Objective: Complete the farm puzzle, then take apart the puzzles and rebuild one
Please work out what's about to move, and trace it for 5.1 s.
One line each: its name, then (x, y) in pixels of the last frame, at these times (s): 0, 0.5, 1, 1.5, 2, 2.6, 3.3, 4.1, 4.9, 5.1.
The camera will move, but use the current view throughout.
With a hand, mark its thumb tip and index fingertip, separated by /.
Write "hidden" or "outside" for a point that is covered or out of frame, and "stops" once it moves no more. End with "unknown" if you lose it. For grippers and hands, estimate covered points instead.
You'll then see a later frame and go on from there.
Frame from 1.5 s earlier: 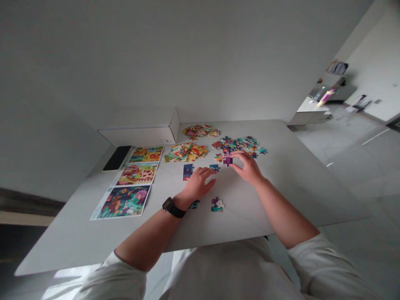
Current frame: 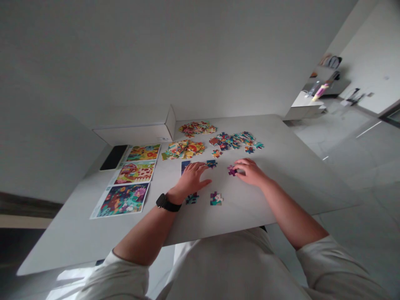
left hand: (210, 181)/(210, 168) (211, 203)/(209, 189) (201, 204)/(201, 191) (189, 208)/(189, 201) (197, 178)/(196, 175) (212, 176)/(212, 168) stops
right hand: (236, 173)/(232, 171) (235, 173)/(231, 171) (235, 174)/(231, 173) (234, 175)/(230, 173) (238, 170)/(232, 168) (241, 152)/(236, 147) (246, 148)/(240, 148) (243, 149)/(236, 145) (225, 147)/(221, 140) (222, 141)/(221, 134)

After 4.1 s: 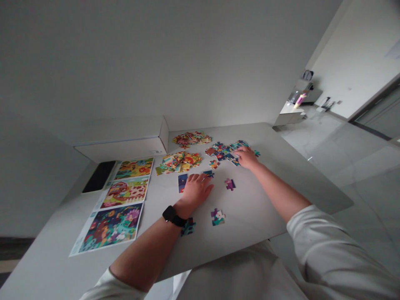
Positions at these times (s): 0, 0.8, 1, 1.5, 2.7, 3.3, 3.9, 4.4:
right hand: (239, 157)/(232, 154) (222, 157)/(218, 149) (219, 150)/(217, 144) (210, 153)/(210, 149) (212, 158)/(209, 155) (246, 148)/(242, 145) (240, 145)/(235, 143) (246, 147)/(241, 145)

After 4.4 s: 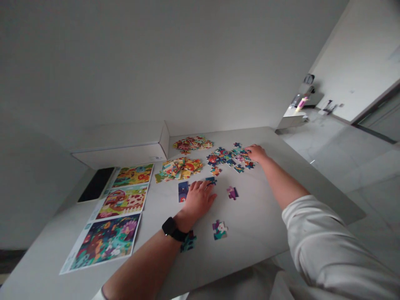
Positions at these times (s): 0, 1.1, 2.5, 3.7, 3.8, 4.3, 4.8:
right hand: (248, 152)/(244, 150) (245, 152)/(246, 150) (228, 159)/(225, 155) (236, 153)/(235, 153) (235, 154)/(233, 152) (234, 154)/(233, 152) (234, 158)/(235, 156)

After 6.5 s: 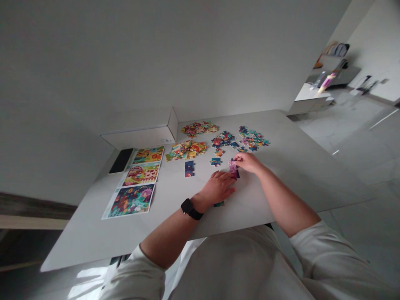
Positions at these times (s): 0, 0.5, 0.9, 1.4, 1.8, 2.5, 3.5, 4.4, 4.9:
dark blue corner puzzle piece: (235, 145) (235, 145) (235, 145) (235, 145) (235, 145) (235, 145) (235, 145) (235, 147) (232, 160)
left hand: (236, 190)/(238, 183) (235, 191)/(238, 184) (233, 188)/(236, 177) (224, 178)/(228, 169) (211, 171)/(215, 166) (216, 175)/(219, 167) (231, 192)/(234, 180) stops
right hand: (233, 163)/(232, 162) (233, 166)/(232, 165) (235, 168)/(232, 166) (235, 169)/(232, 168) (235, 169)/(230, 166) (235, 171)/(230, 168) (240, 148)/(239, 146) (235, 148)/(234, 146) (233, 160)/(232, 158)

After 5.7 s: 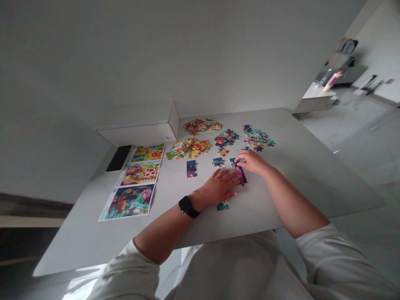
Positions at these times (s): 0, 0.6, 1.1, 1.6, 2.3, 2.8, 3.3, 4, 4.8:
dark teal puzzle piece: (219, 162) (219, 162) (219, 162) (219, 162) (219, 162) (219, 162) (219, 162) (225, 162) (229, 162)
left hand: (237, 195)/(241, 182) (227, 180)/(229, 170) (217, 176)/(220, 167) (191, 163)/(192, 154) (193, 175)/(194, 168) (193, 172)/(196, 166) (208, 170)/(210, 163) (224, 166)/(222, 158) (229, 166)/(230, 164)
right hand: (238, 164)/(234, 163) (239, 176)/(233, 168) stops

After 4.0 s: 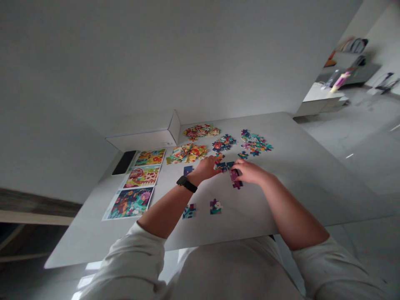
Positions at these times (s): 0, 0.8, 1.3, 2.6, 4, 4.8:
dark teal edge puzzle piece: (243, 155) (243, 155) (243, 155) (243, 156) (216, 158) (215, 169)
left hand: (221, 171)/(219, 163) (225, 171)/(227, 169) (226, 171)/(229, 169) (190, 178)/(191, 170) (213, 167)/(214, 157) (213, 174)/(216, 170)
right hand: (235, 180)/(230, 172) (234, 179)/(231, 172) (234, 179)/(231, 172) (245, 161)/(241, 156) (218, 158)/(220, 155) (227, 161)/(223, 159)

